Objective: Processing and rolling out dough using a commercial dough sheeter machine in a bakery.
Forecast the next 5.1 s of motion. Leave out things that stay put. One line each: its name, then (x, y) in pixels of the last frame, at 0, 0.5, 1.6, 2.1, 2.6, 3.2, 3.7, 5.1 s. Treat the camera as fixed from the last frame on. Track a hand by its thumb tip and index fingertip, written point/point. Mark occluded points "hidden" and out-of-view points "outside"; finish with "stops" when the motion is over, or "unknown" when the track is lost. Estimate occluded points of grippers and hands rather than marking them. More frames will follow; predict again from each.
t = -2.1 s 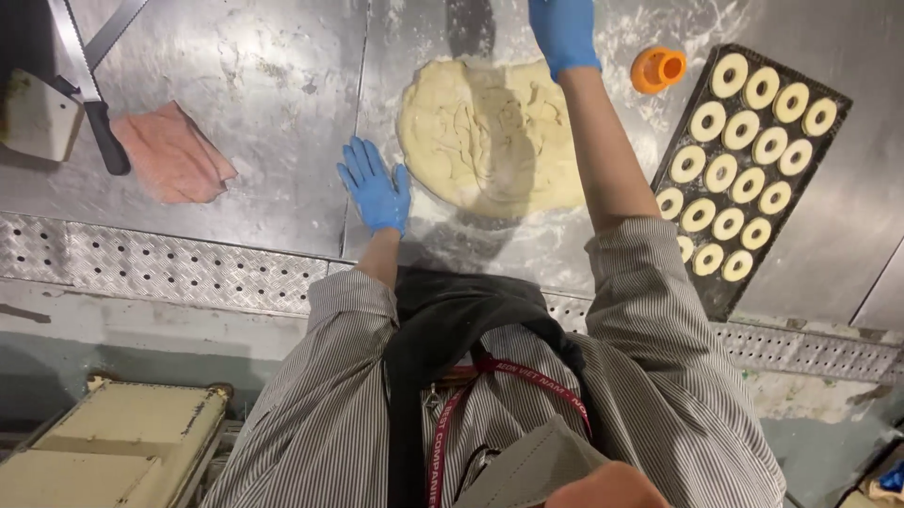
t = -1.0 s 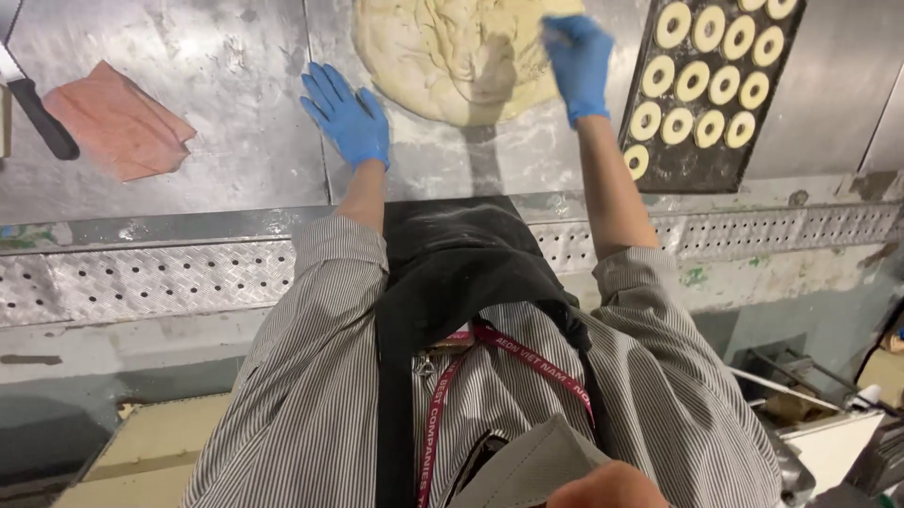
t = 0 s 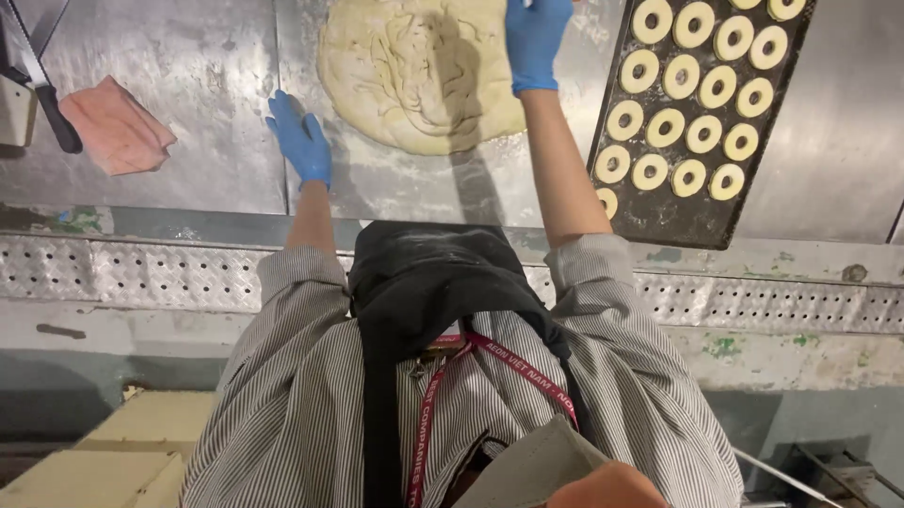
pale yellow dough: (421, 71) (439, 77) (597, 304) outside outside outside outside outside
left hand: (310, 114)/(279, 90) (349, 58)/(326, 55) (606, 256)/(625, 238) outside unknown
right hand: outside (524, 63)/(549, 63) (578, 332)/(599, 310) outside outside outside outside outside

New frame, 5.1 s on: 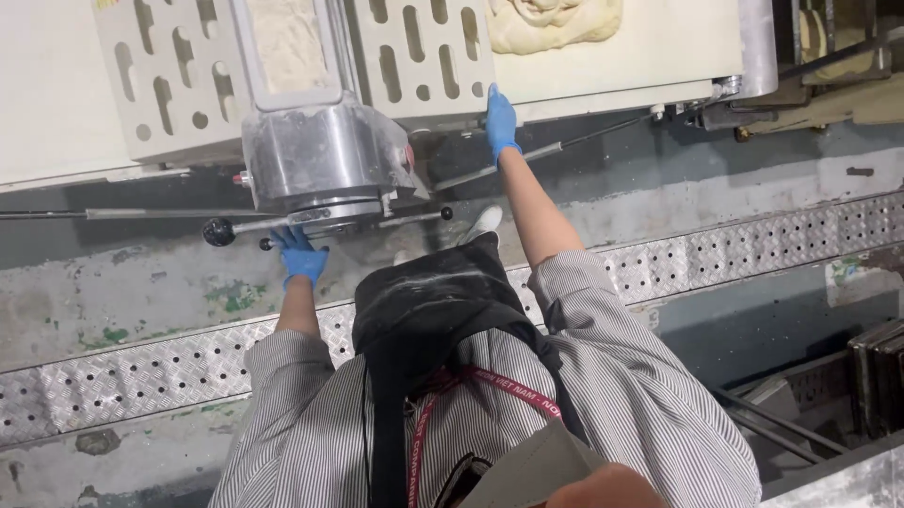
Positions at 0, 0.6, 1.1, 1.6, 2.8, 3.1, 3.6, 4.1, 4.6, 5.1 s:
thickness lever with large black knob: (218, 231) (218, 231) (218, 231) (218, 231) (187, 232) (188, 231) (186, 231) (238, 223) (256, 219) (256, 211)
metal control bar with small black ball ends: (360, 229) (356, 225) (353, 228) (339, 232) (329, 229) (328, 229) (328, 228) (327, 230) (342, 230) (339, 226)
left hand: (330, 246)/(297, 222) (339, 250)/(289, 222) (336, 252)/(286, 225) (317, 242)/(273, 219) (139, 201)/(178, 221) (139, 202)/(177, 221) (138, 202)/(179, 221) (203, 191)/(233, 210) (304, 211)/(298, 172) (312, 194)/(318, 171)
right hand: (493, 87)/(489, 91) (501, 82)/(492, 85) (496, 89)/(491, 91) (414, 199)/(418, 190) (401, 240)/(395, 201) (401, 241)/(395, 202) (401, 242)/(394, 201) (397, 227)/(410, 218) (403, 227)/(409, 215) (404, 219)/(407, 214)

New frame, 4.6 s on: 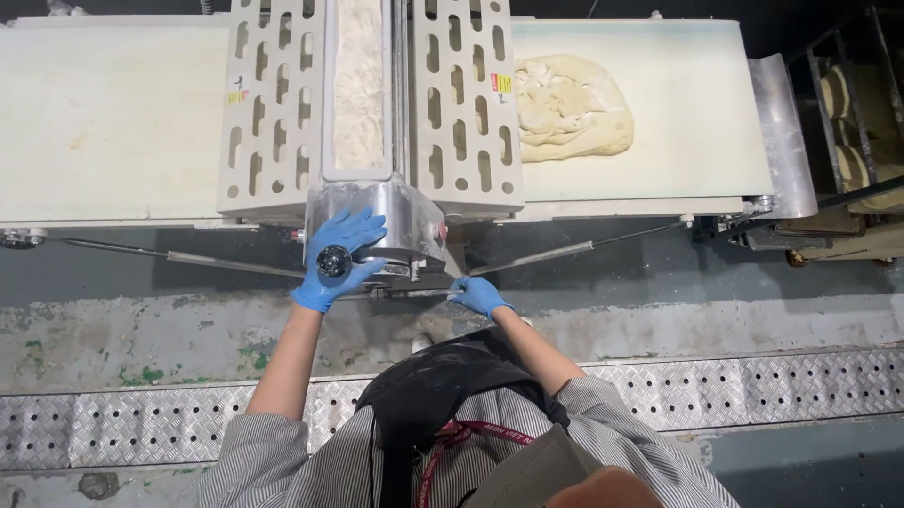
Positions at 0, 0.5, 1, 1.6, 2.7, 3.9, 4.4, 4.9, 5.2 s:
thickness lever with large black knob: (333, 261) (334, 256) (337, 257) (337, 258) (351, 261) (352, 262) (352, 262) (381, 258) (384, 263)
left hand: (372, 259)/(373, 228) (380, 248)/(388, 231) (372, 240)/(388, 231) (374, 238)/(389, 230) (376, 255)/(404, 236) (375, 256)/(411, 236) (378, 260)/(409, 241) (398, 249)/(408, 238) (413, 261)/(420, 248)
right hand: (447, 298)/(454, 289) (449, 291)/(452, 288) (448, 292)/(454, 290) (447, 291)/(455, 288) (445, 316)/(444, 278) (445, 316)/(445, 278) (446, 316)/(446, 279) (444, 293)/(460, 292) (447, 281)/(449, 288)

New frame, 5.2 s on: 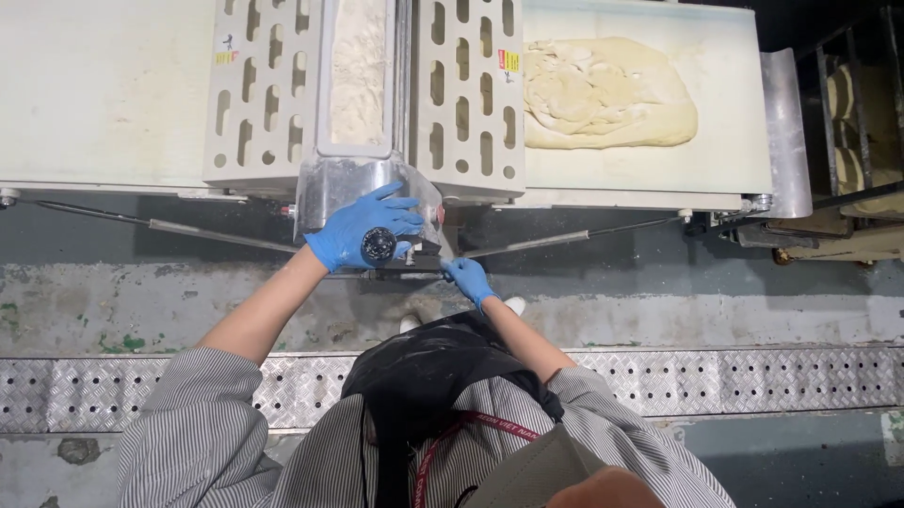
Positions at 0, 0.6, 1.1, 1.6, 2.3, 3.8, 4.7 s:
right hand: (441, 264)/(443, 272) (442, 266)/(442, 266) (439, 266)/(444, 271) (440, 267)/(445, 270) (440, 268)/(444, 270) (437, 302)/(437, 261) (437, 302)/(437, 262)

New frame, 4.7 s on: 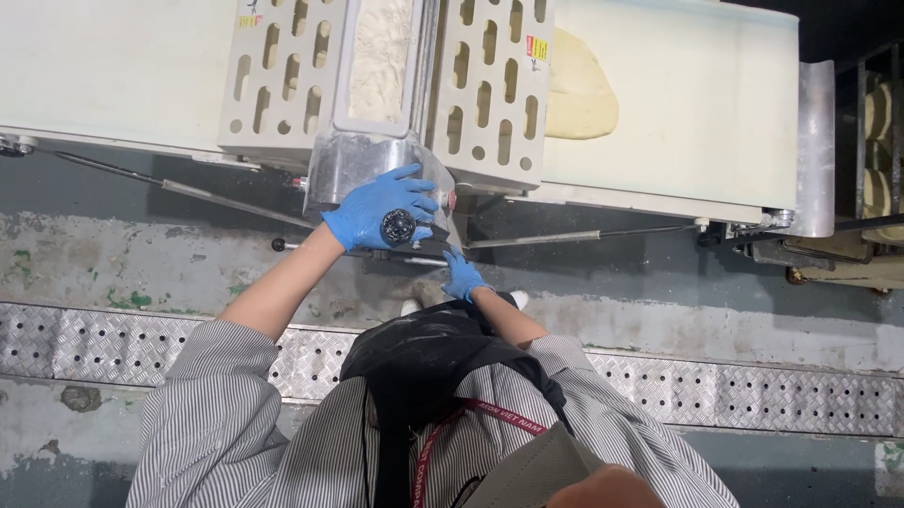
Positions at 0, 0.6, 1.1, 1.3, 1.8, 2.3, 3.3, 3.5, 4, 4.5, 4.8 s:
thickness lever with large black knob: (397, 226) (395, 228) (413, 228) (414, 228) (415, 229) (414, 227) (414, 227) (414, 228) (415, 226) (416, 231) (427, 239)
right hand: (441, 288)/(444, 248) (439, 289)/(443, 249) (442, 273)/(458, 268) (442, 272)/(454, 266) (444, 262)/(452, 264) (448, 261)/(452, 261) (452, 267)/(452, 258) (452, 268)/(452, 258) (453, 267)/(452, 258) (444, 287)/(450, 256) (477, 262)/(476, 253)

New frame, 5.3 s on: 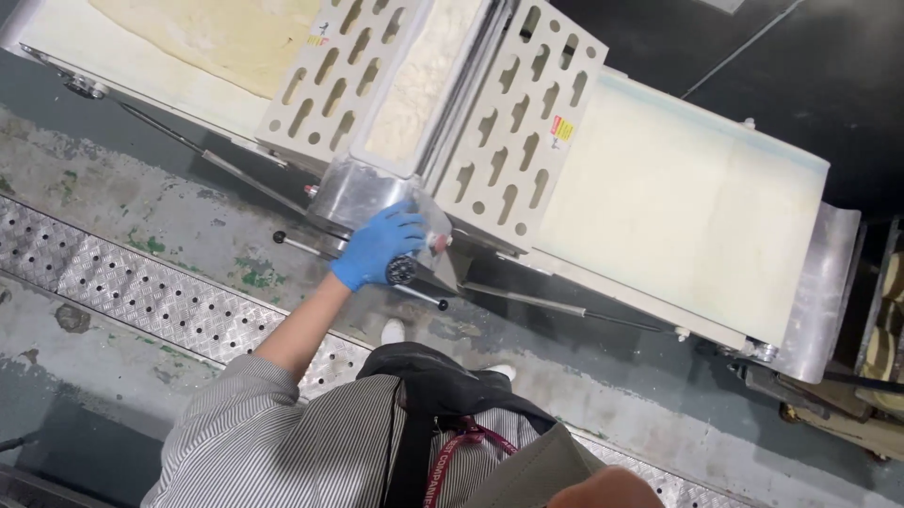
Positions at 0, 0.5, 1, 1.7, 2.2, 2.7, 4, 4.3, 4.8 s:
pale yellow dough: (219, 35) (219, 35) (219, 35) (219, 35) (628, 190) (657, 195) (682, 197) (739, 206) (741, 215)
thickness lever with large black knob: (401, 270) (393, 253) (393, 260) (393, 260) (393, 260) (393, 260) hidden hidden hidden
metal control bar with small black ball ends: (360, 271) (360, 271) (360, 271) (360, 271) (360, 271) (368, 269) (396, 263) stops
left hand: (413, 258)/(417, 251) (396, 228)/(373, 218) (592, 245)/(585, 210) (675, 284)/(661, 248) (577, 270)/(578, 278) (430, 284)/(428, 285) (565, 157)/(562, 151) (738, 217)/(742, 198) (784, 211)/(784, 187)
right hand: (614, 436)/(607, 434) (744, 403)/(730, 403) (699, 250)/(739, 248) (738, 236)/(775, 219) (719, 241)/(729, 226) (764, 219)/(759, 208) (760, 234)/(798, 213) (788, 240)/(768, 228) (751, 261)/(739, 250)

